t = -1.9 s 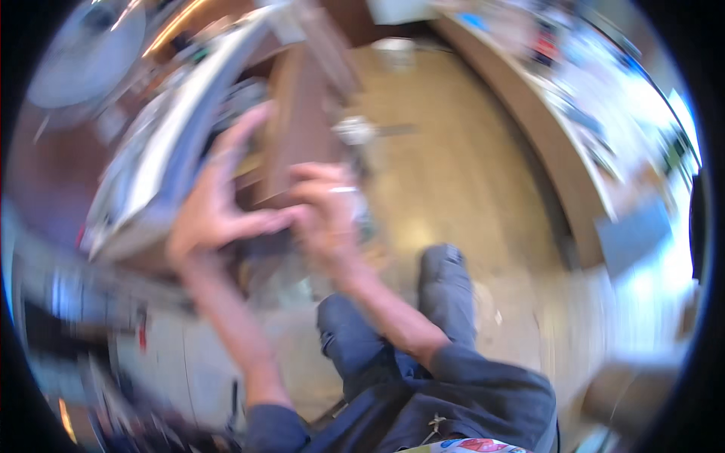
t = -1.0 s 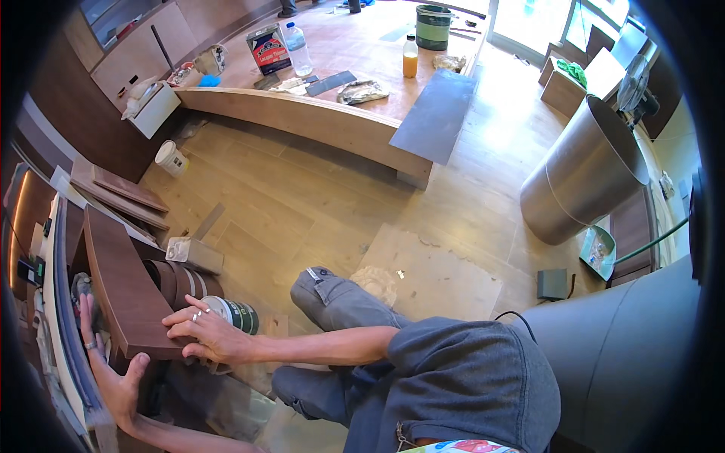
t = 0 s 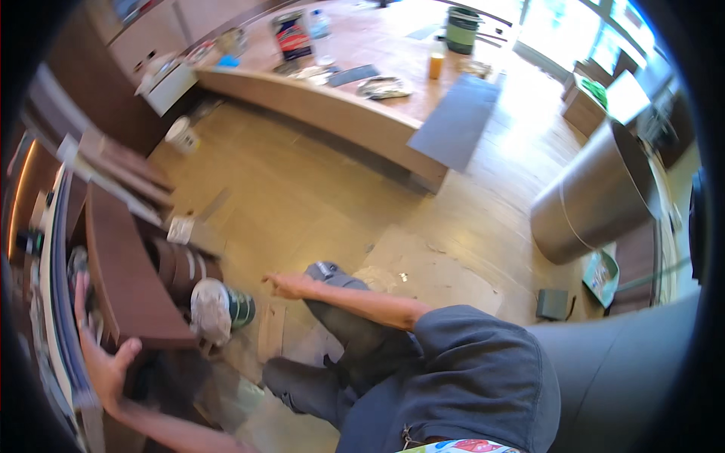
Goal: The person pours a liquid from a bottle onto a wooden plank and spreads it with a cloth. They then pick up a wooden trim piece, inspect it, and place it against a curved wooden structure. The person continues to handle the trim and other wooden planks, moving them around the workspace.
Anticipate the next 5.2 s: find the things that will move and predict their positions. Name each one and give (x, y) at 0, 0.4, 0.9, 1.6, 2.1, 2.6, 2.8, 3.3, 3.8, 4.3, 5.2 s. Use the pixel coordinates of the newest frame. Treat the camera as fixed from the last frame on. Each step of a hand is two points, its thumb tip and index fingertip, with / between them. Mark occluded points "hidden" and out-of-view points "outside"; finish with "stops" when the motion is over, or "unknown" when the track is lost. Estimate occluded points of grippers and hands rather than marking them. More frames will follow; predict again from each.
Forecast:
left hand: (137, 344)/(81, 277) (87, 338)/(54, 290) (106, 292)/(74, 265) (115, 265)/(94, 261) (111, 267)/(102, 265) (111, 281)/(93, 259) (103, 292)/(86, 264) (93, 299)/(82, 271) (92, 294)/(82, 270) (86, 302)/(76, 277) (86, 297)/(78, 272)
right hand: (274, 294)/(265, 279) (276, 296)/(269, 287) (281, 285)/(271, 278) (263, 301)/(256, 295) (263, 302)/(255, 298) (266, 299)/(256, 297) (267, 301)/(258, 299) (219, 283)/(213, 274) (172, 330)/(154, 293) (139, 322)/(122, 281) (201, 330)/(197, 314)

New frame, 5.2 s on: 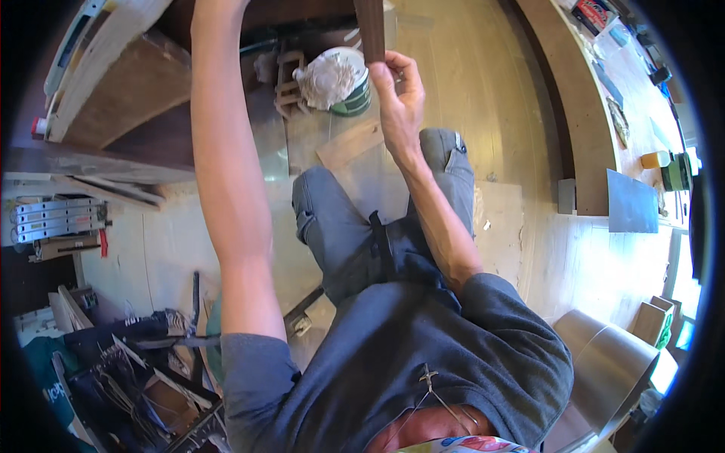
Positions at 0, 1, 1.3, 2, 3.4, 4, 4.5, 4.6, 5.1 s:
right hand: (369, 66)/(375, 53) outside (379, 18)/outside (370, 29)/(387, 1) (427, 94)/(438, 77) (420, 122)/(423, 111) (411, 120)/(414, 110) (411, 120)/(414, 110) (418, 117)/(421, 108)

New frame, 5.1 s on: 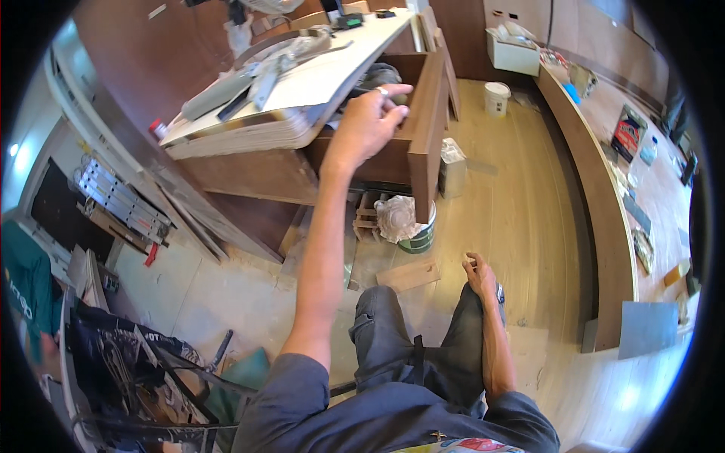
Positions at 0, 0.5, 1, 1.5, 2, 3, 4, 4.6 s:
left hand: (405, 112)/(406, 92) (411, 106)/(415, 87) (389, 94)/(395, 78) (378, 126)/(384, 115) (378, 126)/(384, 116) (420, 365)/(419, 347) (648, 361)/(641, 364) unknown
right hand: (466, 263)/(470, 255) (470, 261)/(474, 253) (462, 295)/(471, 287) (462, 326)/(467, 323) (487, 388)/(486, 378) outside unknown

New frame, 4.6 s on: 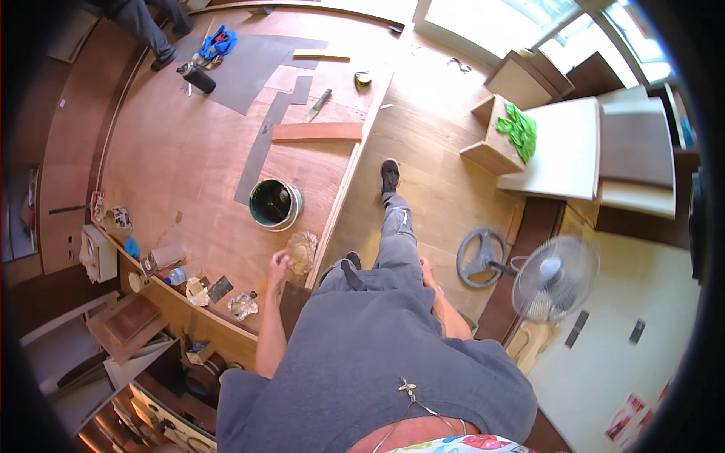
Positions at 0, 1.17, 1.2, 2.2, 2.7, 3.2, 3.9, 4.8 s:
long pale wooden block: (322, 54) (315, 46) (316, 45) (321, 122) (380, 255) (315, 301) (281, 367) (275, 436)
left hand: (287, 255)/(286, 251) (482, 283)/(479, 282) (487, 278)/(483, 277) (454, 252)/(447, 257) (431, 305)/(426, 306) (420, 309)/(418, 310) (383, 365)/(381, 362) (369, 410)/(369, 408)
right hand: (413, 258)/(411, 258) (345, 74)/(348, 66) (346, 75)/(348, 67) (317, 147)/(315, 145) (371, 213)/(365, 208) (323, 255)/(317, 250) (291, 329)/(286, 324) (279, 392)/(274, 393)

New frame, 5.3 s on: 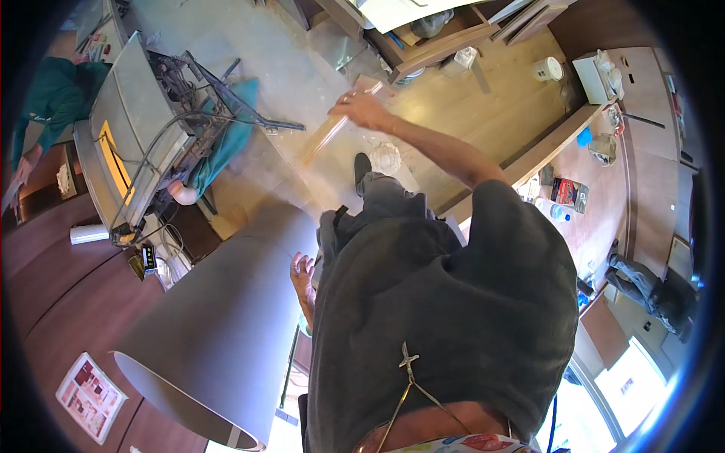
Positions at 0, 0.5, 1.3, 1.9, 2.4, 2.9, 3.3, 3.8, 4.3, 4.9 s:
long pale wooden block: (338, 125) (362, 111) (358, 114) (361, 119) (353, 120) (350, 122) (356, 125) (335, 128) (325, 100) (377, 71)
left hand: (302, 260)/(299, 254) (294, 255)/(293, 252) (297, 268)/(294, 264) (275, 263)/(273, 259) (263, 261)/(262, 258) (254, 259)/(254, 258) (252, 254)/(252, 253) (253, 242)/(254, 241) (302, 112)/(298, 87) (348, 90)/(358, 58)
right hand: (349, 113)/(332, 113) (372, 99)/(357, 99) (370, 103)/(358, 104) (369, 111)/(359, 112) (356, 114)/(352, 119) (357, 115)/(352, 118) (358, 119)/(354, 125) (350, 125)/(340, 124) (324, 105)/(315, 96) (361, 92)/(391, 93)

